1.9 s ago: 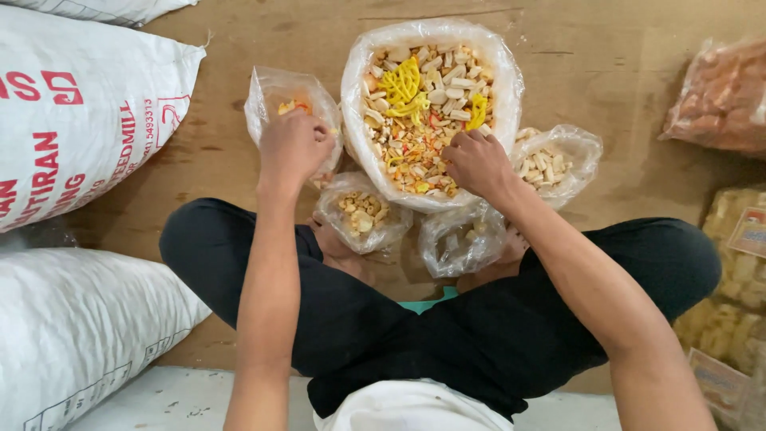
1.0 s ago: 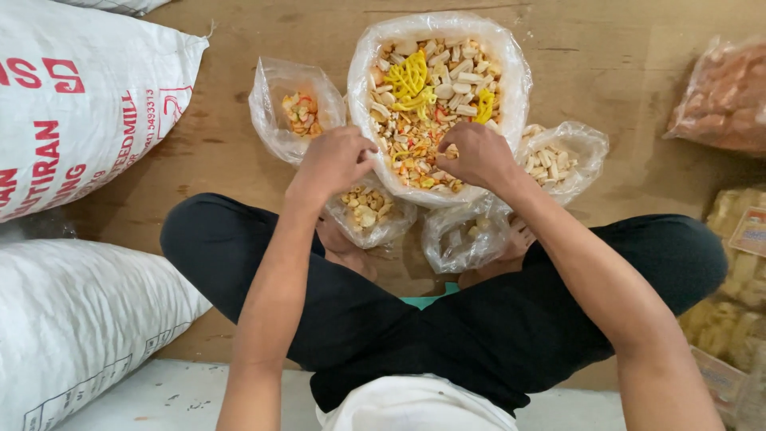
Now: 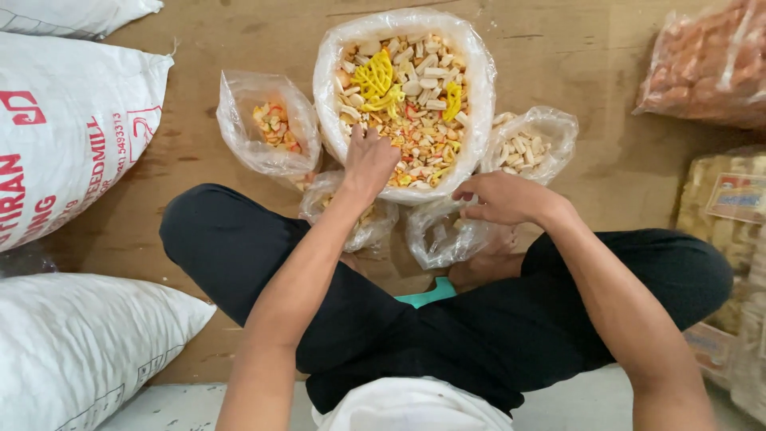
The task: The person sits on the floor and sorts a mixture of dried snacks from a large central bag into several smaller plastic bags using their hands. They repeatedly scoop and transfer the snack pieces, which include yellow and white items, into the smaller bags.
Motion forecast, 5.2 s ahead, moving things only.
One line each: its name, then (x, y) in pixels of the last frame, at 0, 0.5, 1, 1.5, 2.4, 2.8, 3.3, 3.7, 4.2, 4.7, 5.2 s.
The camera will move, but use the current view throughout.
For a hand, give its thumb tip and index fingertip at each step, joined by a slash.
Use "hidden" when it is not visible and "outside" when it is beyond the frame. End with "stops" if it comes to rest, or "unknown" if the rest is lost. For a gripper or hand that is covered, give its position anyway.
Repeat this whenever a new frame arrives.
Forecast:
left hand: (388, 160)/(388, 167) (414, 170)/(415, 165) (430, 188)/(432, 177) (396, 163)/(392, 155) (350, 186)/(349, 160) (346, 195)/(348, 165) (355, 192)/(350, 162) (355, 162)/(358, 145) (339, 196)/(337, 188) (344, 198)/(340, 189) (362, 148)/(355, 139)
right hand: (463, 212)/(458, 200) (447, 186)/(444, 169) (437, 191)/(436, 186) (462, 172)/(464, 164) (403, 154)/(379, 136) (366, 130)/(347, 114) (367, 145)/(367, 141) (370, 156)/(378, 150) (357, 118)/(355, 106) (345, 100)/(350, 97) (400, 113)/(407, 103)

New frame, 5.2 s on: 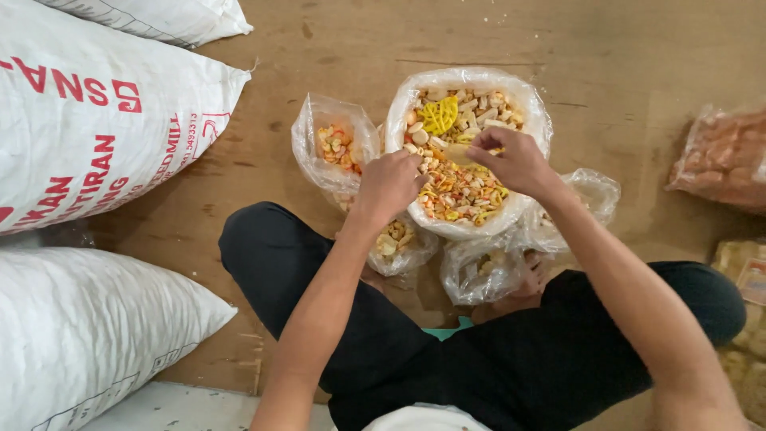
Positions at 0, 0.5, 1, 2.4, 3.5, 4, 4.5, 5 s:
round tan chip: (457, 153) (470, 196) (404, 223) hidden hidden hidden hidden hidden
round tan chip: (461, 153) (474, 197) (496, 184) hidden hidden hidden hidden hidden
flat orange-yellow chip: hidden hidden hidden hidden (435, 196) (403, 231) hidden hidden
left hand: (426, 182)/(419, 172) (458, 197)/(459, 196) (392, 221)/(388, 226) (406, 225)/(399, 226) (433, 210)/(432, 182) (395, 244)/(394, 225) (395, 251)/(390, 227) (411, 205)/(407, 195)
right hand: (466, 156)/(472, 148) (482, 201)/(485, 193) (508, 183)/(509, 176) (451, 166)/(456, 163) (447, 205)/(448, 204) (443, 183)/(443, 180) (442, 171)/(429, 152) (448, 165)/(431, 151)

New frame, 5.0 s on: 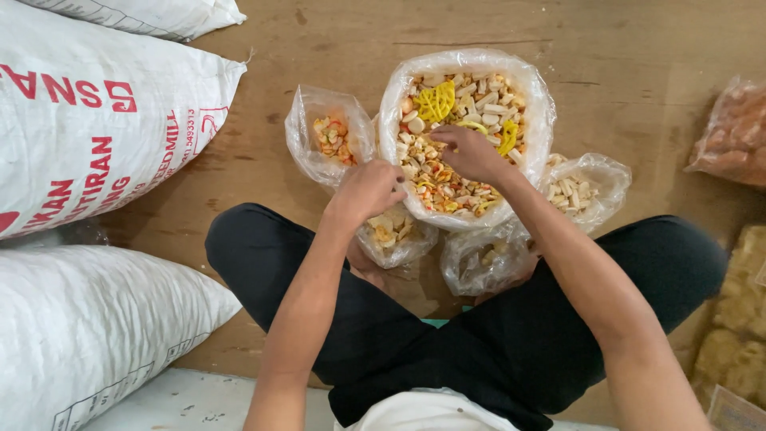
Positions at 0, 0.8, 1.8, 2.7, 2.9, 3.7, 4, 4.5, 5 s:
left hand: (406, 196)/(402, 185) (392, 216)/(391, 214) (456, 200)/(452, 189) (396, 224)/(384, 210) (397, 222)/(384, 208) (455, 193)/(450, 189) (432, 205)/(425, 204) (402, 217)/(398, 214) (444, 199)/(437, 188)
right hand: (445, 153)/(427, 139) (487, 172)/(485, 154) (460, 192)/(459, 186) (500, 187)/(488, 190) (499, 190)/(493, 190) (460, 194)/(464, 190) (487, 190)/(490, 181) (500, 182)/(499, 185) (458, 180)/(461, 178)

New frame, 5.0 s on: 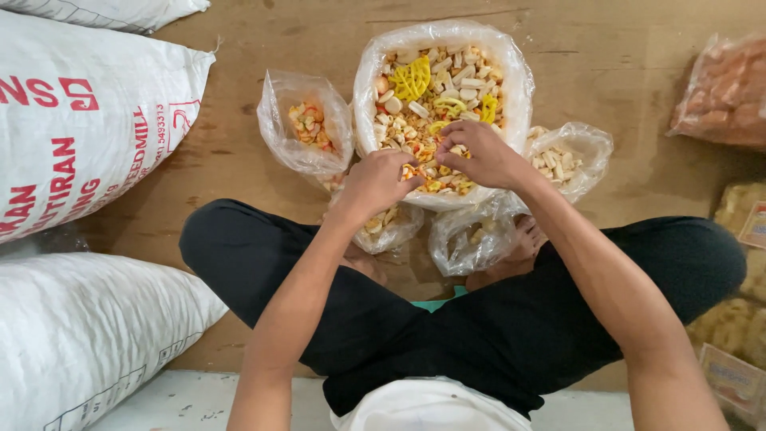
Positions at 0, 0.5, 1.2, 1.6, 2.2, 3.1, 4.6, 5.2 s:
left hand: (424, 179)/(418, 169) (383, 209)/(374, 208) (394, 197)/(387, 192) (406, 172)/(406, 157) (377, 213)/(370, 210) (422, 175)/(424, 158) (406, 167)/(405, 164) (418, 163)/(411, 161)
right hand: (438, 159)/(441, 157) (427, 156)/(415, 138) (429, 168)/(432, 157) (424, 151)/(424, 148) (466, 151)/(462, 148) (446, 163)/(449, 153) (439, 145)/(445, 137) (420, 155)/(419, 151)

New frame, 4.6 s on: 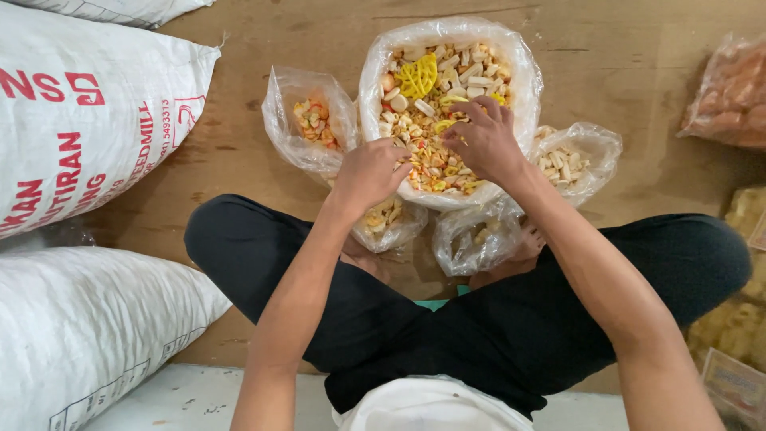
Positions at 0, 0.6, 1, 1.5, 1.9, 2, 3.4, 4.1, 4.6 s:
left hand: (411, 166)/(410, 163) (423, 162)/(417, 159) (378, 204)/(376, 205) (397, 187)/(395, 178) (425, 196)/(430, 179) (426, 206)/(428, 196) (413, 183)/(411, 180) (393, 123)/(405, 122) (393, 120)/(397, 123)
right hand: (445, 144)/(451, 136) (426, 154)/(425, 150) (445, 159)/(441, 145) (438, 170)/(443, 157) (431, 195)/(438, 185) (431, 206)/(435, 196) (442, 150)/(446, 138) (592, 167)/(607, 147) (519, 171)/(526, 162)

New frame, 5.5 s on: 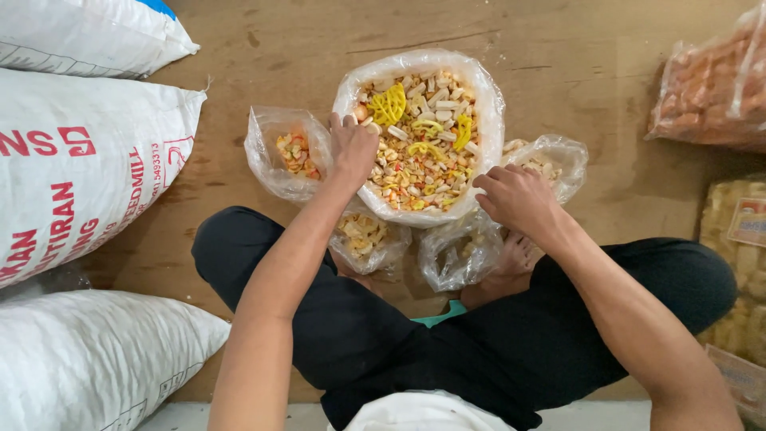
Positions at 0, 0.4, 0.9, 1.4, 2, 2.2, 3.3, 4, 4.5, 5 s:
white stick snack: hidden (394, 145) (455, 175) hidden hidden hidden hidden hidden hidden hidden
left hand: (364, 147)/(367, 152) (392, 151)/(396, 146) (411, 159)/(411, 150) (360, 154)/(362, 151) (444, 170)/(439, 161) (446, 177)/(444, 167) (423, 190)/(417, 191) (432, 197)/(430, 194) (459, 185)/(461, 176) (398, 163)/(397, 156)
right hand: (477, 197)/(482, 187) (467, 197)/(466, 179) (457, 183)/(458, 170) (541, 188)/(548, 171) (454, 190)/(454, 157) (461, 184)/(462, 172) (448, 202)/(449, 178) (512, 189)/(518, 172) (470, 183)/(472, 175) (530, 188)/(536, 179)

